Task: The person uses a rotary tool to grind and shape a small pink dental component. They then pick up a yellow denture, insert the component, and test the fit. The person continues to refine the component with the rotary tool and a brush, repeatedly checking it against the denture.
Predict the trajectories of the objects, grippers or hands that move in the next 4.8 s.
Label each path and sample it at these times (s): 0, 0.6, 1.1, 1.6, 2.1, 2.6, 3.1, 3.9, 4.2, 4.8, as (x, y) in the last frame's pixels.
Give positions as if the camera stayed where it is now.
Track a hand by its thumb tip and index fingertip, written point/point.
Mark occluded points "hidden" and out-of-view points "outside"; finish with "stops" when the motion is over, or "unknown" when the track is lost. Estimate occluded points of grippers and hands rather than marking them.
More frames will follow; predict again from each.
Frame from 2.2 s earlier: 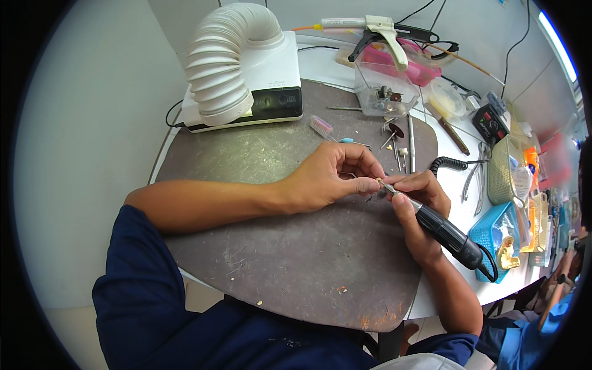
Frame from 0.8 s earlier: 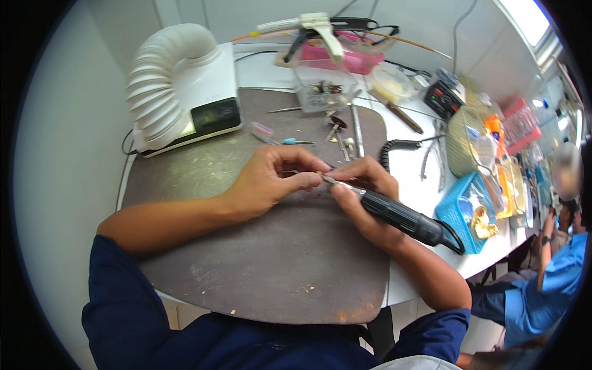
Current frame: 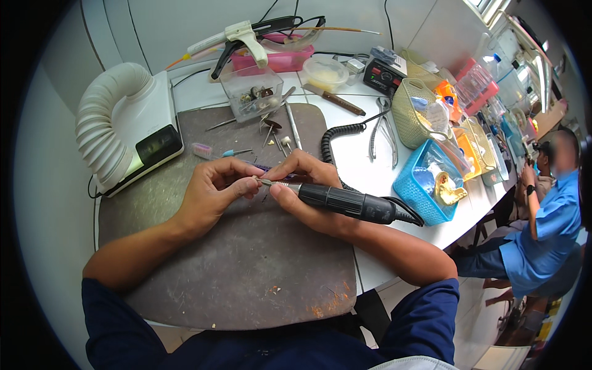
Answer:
black rotary tool handpiece: (337, 201) (333, 200) (334, 201) (332, 200) (332, 199) (330, 200) (320, 199) stops
small pink dental component: (257, 180) (254, 184) (252, 188) (253, 186) (253, 186) (254, 185) (248, 185) (245, 182) (249, 182) (250, 181)
left hand: (256, 183)/(261, 174) (252, 189)/(256, 180) (251, 193)/(255, 182) (252, 191)/(255, 181) (252, 191)/(255, 179) (253, 190)/(252, 180) (247, 189)/(245, 179) stops

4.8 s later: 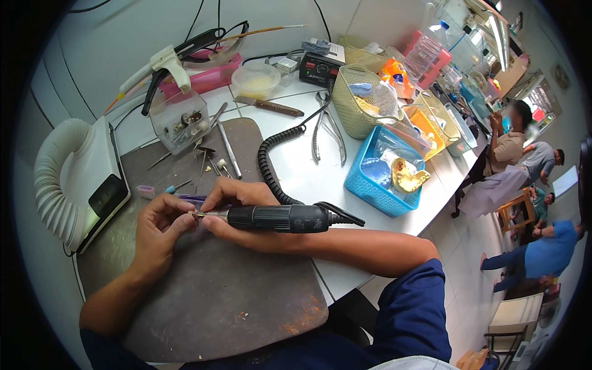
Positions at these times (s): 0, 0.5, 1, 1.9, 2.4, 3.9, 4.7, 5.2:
black rotary tool handpiece: (266, 218) (262, 221) (272, 216) (270, 214) (265, 216) (282, 221) (289, 219) (278, 220)
small pink dental component: (194, 214) (191, 215) (203, 214) (204, 211) (200, 212) (209, 214) (205, 206) (199, 207)
left hand: (191, 218)/(188, 210) (189, 217)/(187, 212) (198, 218)/(197, 212) (199, 212)/(200, 212) (195, 212)/(198, 213) (203, 212)/(210, 214) (199, 207)/(202, 200) (194, 211)/(193, 204)
right hand: (208, 222)/(210, 211) (206, 225)/(208, 213) (214, 224)/(215, 211) (212, 223)/(213, 210) (211, 222)/(213, 211) (220, 220)/(220, 209) (229, 211)/(229, 203) (214, 220)/(216, 207)

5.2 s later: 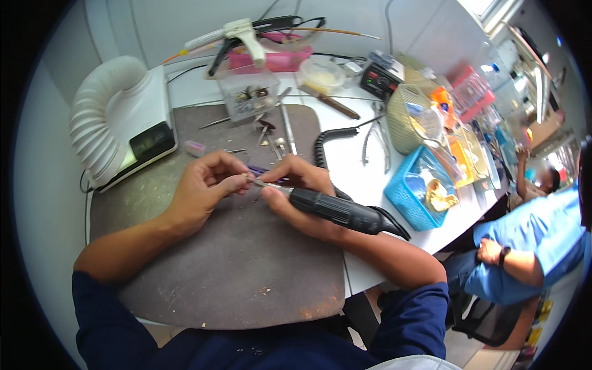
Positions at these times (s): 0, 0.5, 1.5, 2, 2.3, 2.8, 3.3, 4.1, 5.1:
black rotary tool handpiece: (327, 207) (319, 207) (319, 207) (313, 205) (313, 207) (313, 207) (314, 208) (314, 207) (325, 207)

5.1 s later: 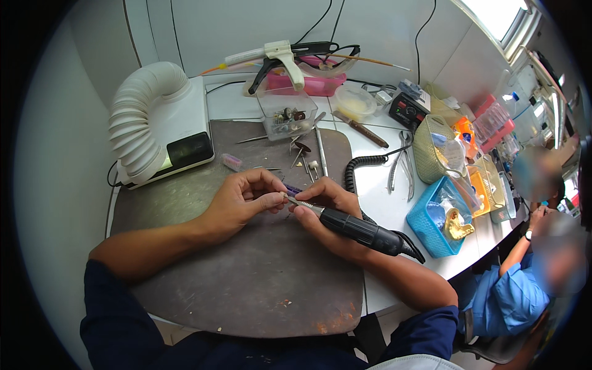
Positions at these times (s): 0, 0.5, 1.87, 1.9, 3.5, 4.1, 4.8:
black rotary tool handpiece: (352, 228) (355, 228) (358, 228) (357, 227) (347, 227) (354, 217) (341, 209)
small pink dental component: (284, 195) (286, 194) (288, 195) (287, 195) (278, 200) (267, 177) hidden
left hand: (281, 199)/(283, 192) (282, 196)/(285, 190) (285, 198)/(286, 192) (285, 198)/(286, 192) (277, 204)/(277, 192) (270, 182)/(269, 174) (298, 179)/(297, 155)
right hand: (298, 211)/(302, 200) (299, 210)/(303, 199) (301, 210)/(305, 199) (301, 210)/(305, 199) (292, 213)/(295, 202) (301, 197)/(302, 190) (300, 182)/(306, 171)

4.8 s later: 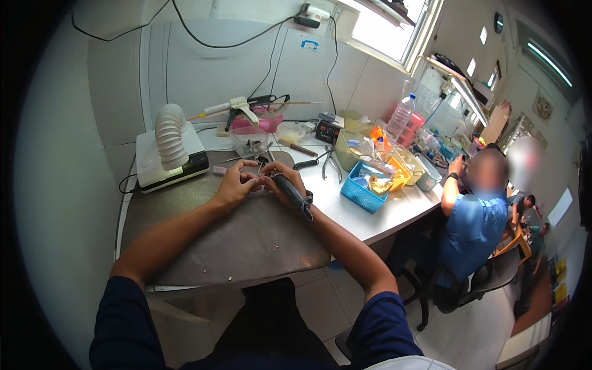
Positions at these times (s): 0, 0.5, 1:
left hand: (257, 180)/(254, 166) (254, 179)/(255, 169) (248, 170)/(251, 162)

